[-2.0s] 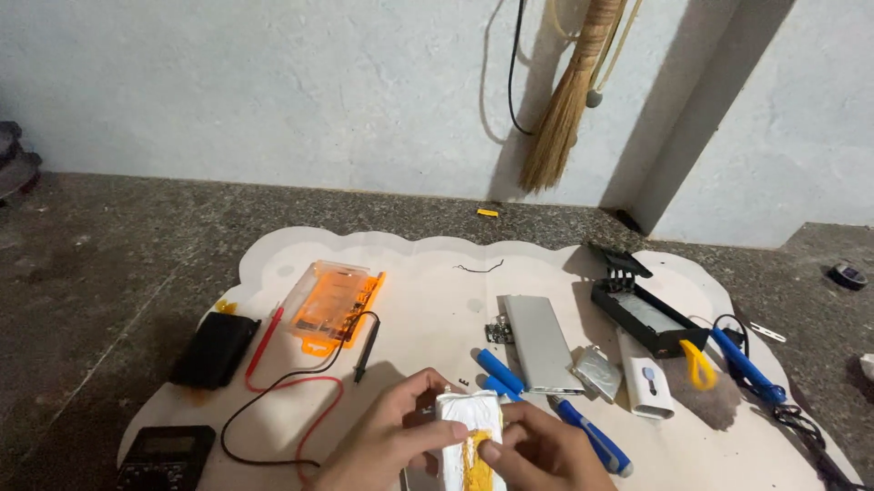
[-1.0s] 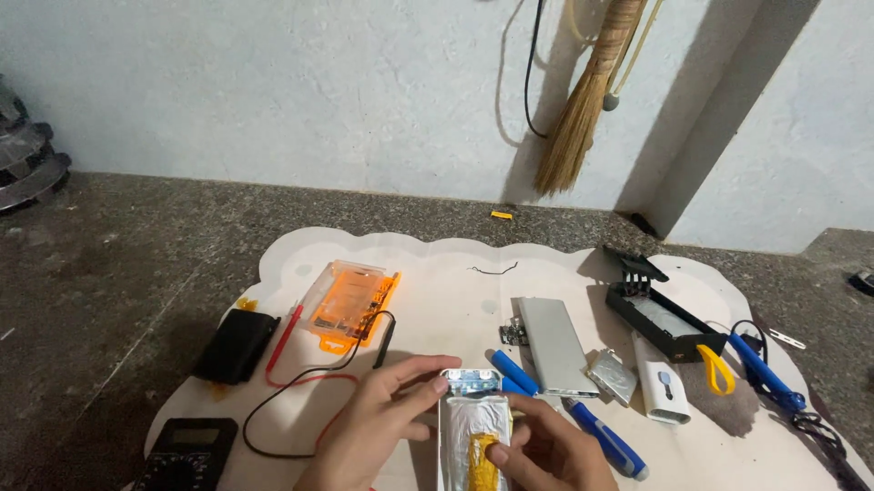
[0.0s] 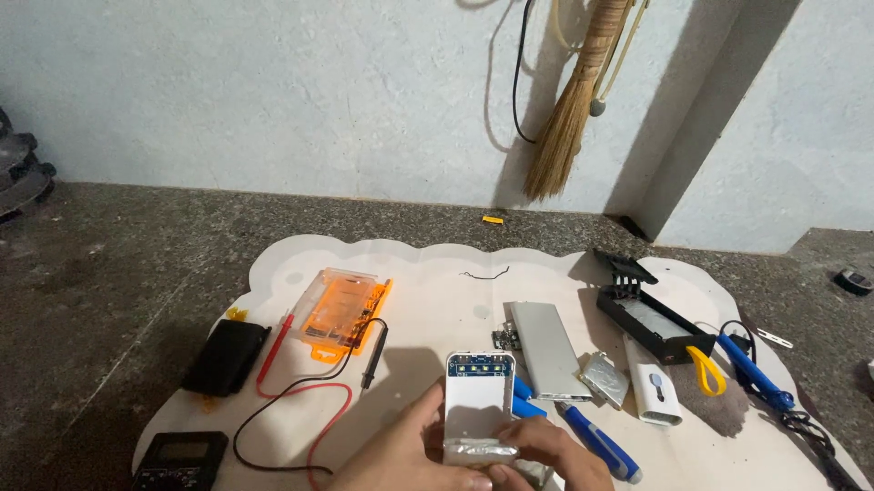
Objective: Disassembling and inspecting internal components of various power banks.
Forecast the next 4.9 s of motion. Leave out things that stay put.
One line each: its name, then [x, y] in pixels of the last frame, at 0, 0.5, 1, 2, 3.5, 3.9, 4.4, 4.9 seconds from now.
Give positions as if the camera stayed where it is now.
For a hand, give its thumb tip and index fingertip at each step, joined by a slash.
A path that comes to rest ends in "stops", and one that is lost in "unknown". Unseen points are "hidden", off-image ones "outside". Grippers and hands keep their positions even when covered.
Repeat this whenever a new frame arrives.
silver pouch battery with yellow tape: [479, 461] [503, 442] [511, 440] [500, 414] [506, 422] [505, 420] [522, 417] [548, 409]
white power bank case with blue circuit board: [478, 416] [464, 420] [477, 418] [470, 421] [476, 443] [471, 444] [473, 449] [472, 440]
left hand: [473, 477]/[483, 395] [475, 456]/[447, 331] [486, 449]/[500, 414] [493, 438]/[478, 417] [498, 451]/[489, 436] [492, 448]/[487, 423] [501, 459]/[479, 424] [498, 446]/[492, 415]
right hand: [493, 467]/[505, 444] [518, 472]/[528, 472] [522, 464]/[550, 455] [552, 421]/[560, 401] [566, 408]/[560, 405] [571, 397]/[553, 398] [550, 415]/[540, 396] [569, 404]/[551, 400]

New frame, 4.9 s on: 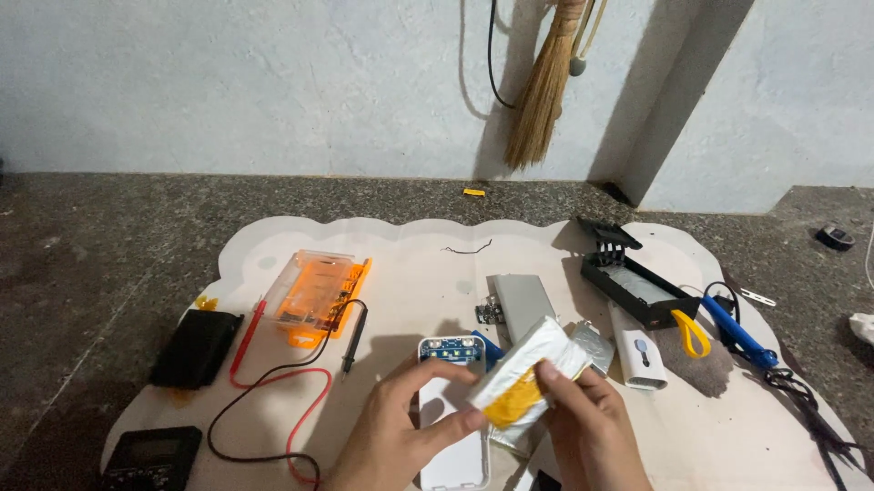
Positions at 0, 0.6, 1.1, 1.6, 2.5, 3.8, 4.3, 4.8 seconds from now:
silver pouch battery with yellow tape: [529, 378] [492, 417] [484, 412] [482, 411] [467, 399] [465, 400] [478, 417] [479, 423]
white power bank case with blue circuit board: [452, 413] [475, 405] [483, 399] [481, 398] [463, 386] [455, 380] [470, 392] [478, 398]
left hand: [477, 418]/[471, 387] [465, 416]/[455, 328] [460, 403]/[474, 361] [458, 397]/[471, 352] [447, 386]/[455, 350] [459, 391]/[451, 338] [489, 408]/[454, 320] [495, 418]/[459, 319]
right hand: [550, 371]/[533, 369] [487, 415]/[507, 379] [483, 418]/[511, 375] [489, 406]/[509, 360] [484, 420]/[486, 390] [492, 408]/[485, 377] [517, 400]/[507, 392] [517, 398]/[507, 398]

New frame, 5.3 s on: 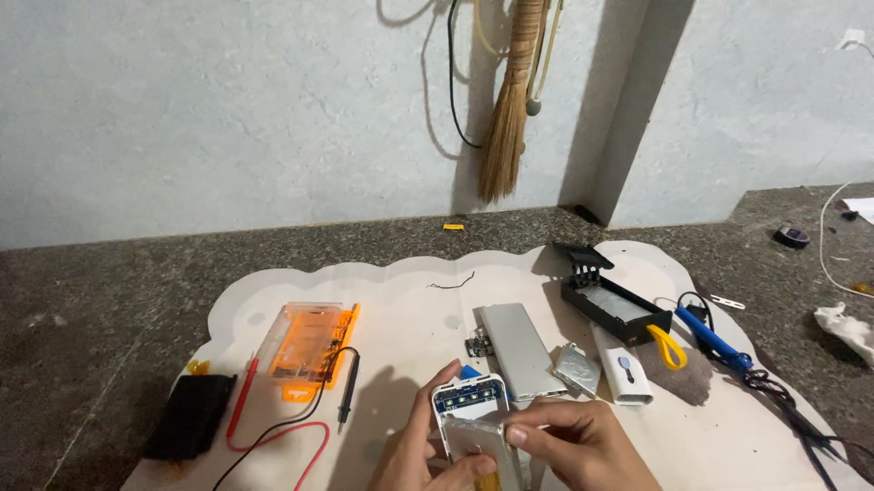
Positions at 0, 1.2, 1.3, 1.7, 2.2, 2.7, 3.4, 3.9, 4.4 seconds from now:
silver pouch battery with yellow tape: [482, 461] [480, 465] [483, 465] [481, 460] [469, 451] [479, 448] [479, 445] [476, 446] [466, 439]
white power bank case with blue circuit board: [478, 439] [478, 437] [478, 437] [476, 434] [464, 433] [477, 432] [477, 432] [474, 434] [462, 427]
left hand: [499, 465]/[457, 363] [492, 457]/[452, 358] [489, 452]/[451, 357] [482, 449]/[447, 360] [480, 444]/[445, 366] [488, 443]/[465, 391] [485, 448]/[464, 393] [478, 445]/[462, 395] [464, 432]/[457, 384]
right hand: [514, 437]/[500, 436] [516, 460]/[501, 439] [514, 456]/[500, 437] [514, 468]/[491, 426] [499, 476]/[489, 421] [501, 449]/[504, 423] [500, 440]/[508, 417] [508, 435]/[504, 422] [499, 445]/[487, 408]

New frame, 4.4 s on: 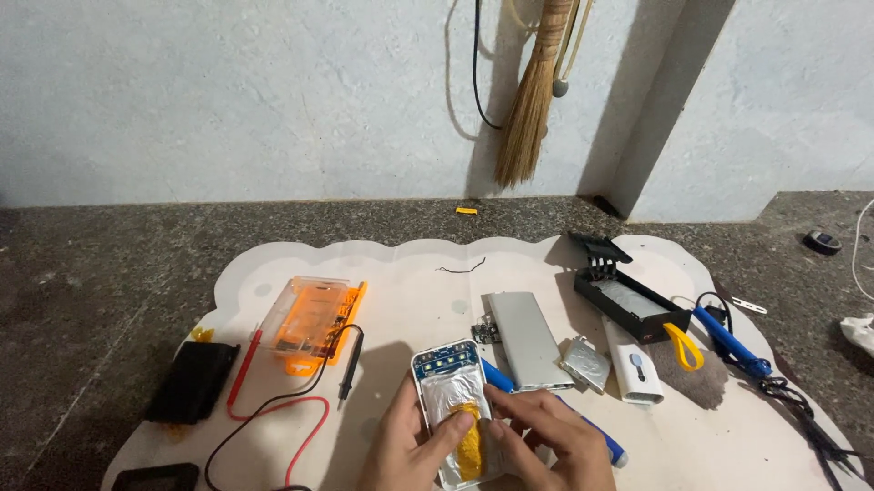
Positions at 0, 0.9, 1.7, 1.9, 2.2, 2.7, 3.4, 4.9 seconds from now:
silver pouch battery with yellow tape: [462, 427] [483, 418] [481, 418] [478, 419] [469, 429] [460, 418] [439, 426] [455, 426]
white power bank case with blue circuit board: [457, 415] [476, 409] [471, 409] [469, 409] [460, 419] [450, 411] [429, 415] [448, 417]
left hand: [460, 419]/[455, 371] [496, 440]/[455, 344] [467, 411]/[448, 354] [457, 406]/[457, 359] [458, 411]/[457, 358] [437, 401]/[442, 359] [433, 410]/[430, 372] [447, 400]/[446, 368]
right hand: [494, 435]/[485, 397] [472, 450]/[495, 391] [465, 450]/[482, 391] [465, 450]/[476, 397] [463, 455]/[469, 407] [454, 432]/[455, 400] [489, 430]/[472, 438] [479, 437]/[474, 437]

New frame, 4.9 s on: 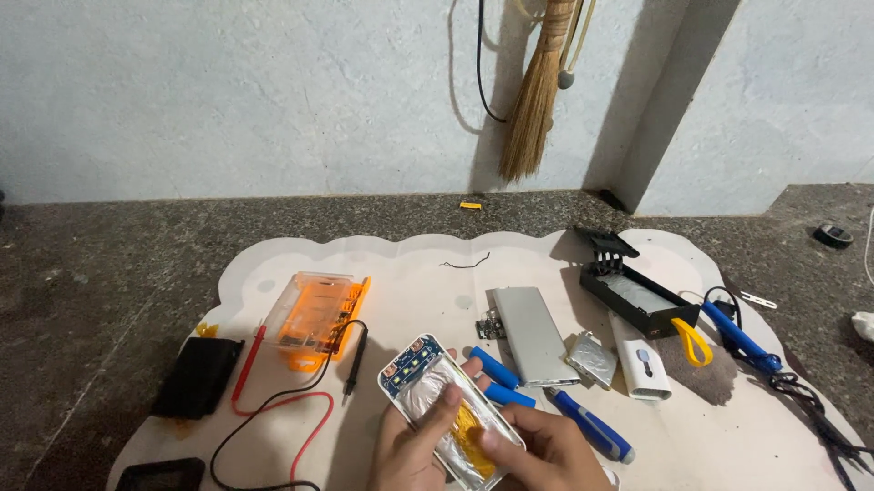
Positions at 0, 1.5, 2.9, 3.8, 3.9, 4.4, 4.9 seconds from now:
silver pouch battery with yellow tape: [457, 421] [476, 410] [465, 413] stops
white power bank case with blue circuit board: [451, 412] [467, 401] [458, 402] stops
left hand: [450, 395]/[449, 363] [454, 418]/[465, 384] [456, 403]/[452, 388] [411, 370]/[421, 372] [412, 372]/[425, 375] [418, 377]/[431, 372] [415, 378]/[429, 373]
right hand: [482, 432]/[477, 432] [498, 417]/[506, 408] [492, 412]/[473, 419] [490, 410]/[479, 414] [489, 414]/[476, 415] [491, 413]/[478, 415] [484, 420]/[474, 417]

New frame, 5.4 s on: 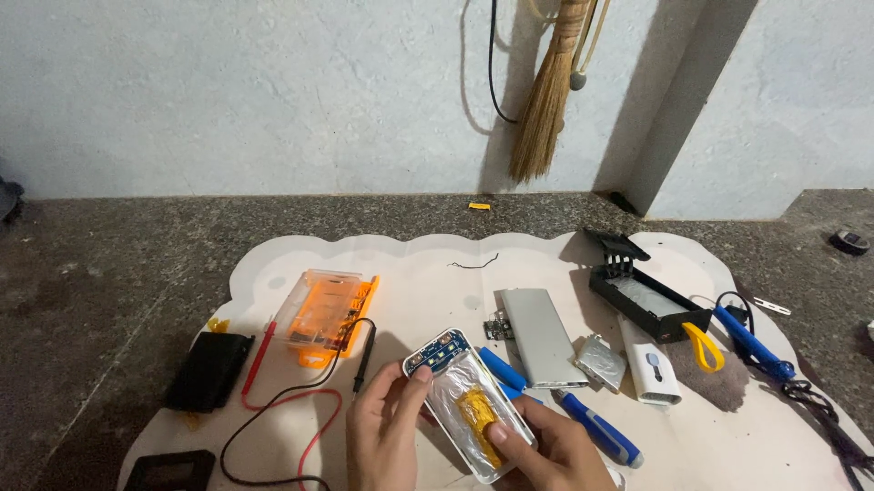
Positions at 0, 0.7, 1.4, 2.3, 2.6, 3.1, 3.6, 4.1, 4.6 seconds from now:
silver pouch battery with yellow tape: [477, 416] [477, 419] [475, 418] [432, 391] [415, 398] [419, 403] [471, 421] [482, 434] [485, 437]
white power bank case with blue circuit board: [470, 406] [470, 409] [470, 407] [426, 381] [411, 388] [416, 391] [470, 409] [483, 421] [486, 424]
left hand: [421, 372]/[437, 374] [417, 372]/[430, 378] [415, 371]/[438, 375] [430, 384]/[429, 354] [416, 370]/[402, 349] [407, 368]/[416, 353] [430, 389]/[473, 376] [454, 401]/[470, 390] [473, 440]/[464, 391]
right hand: [494, 422]/[484, 417] [490, 429]/[485, 423] [491, 429]/[484, 426] [570, 383]/[545, 382] [559, 374]/[556, 381] [599, 362]/[611, 355] [469, 488]/[479, 396] [488, 471]/[475, 396] [490, 459]/[486, 400]

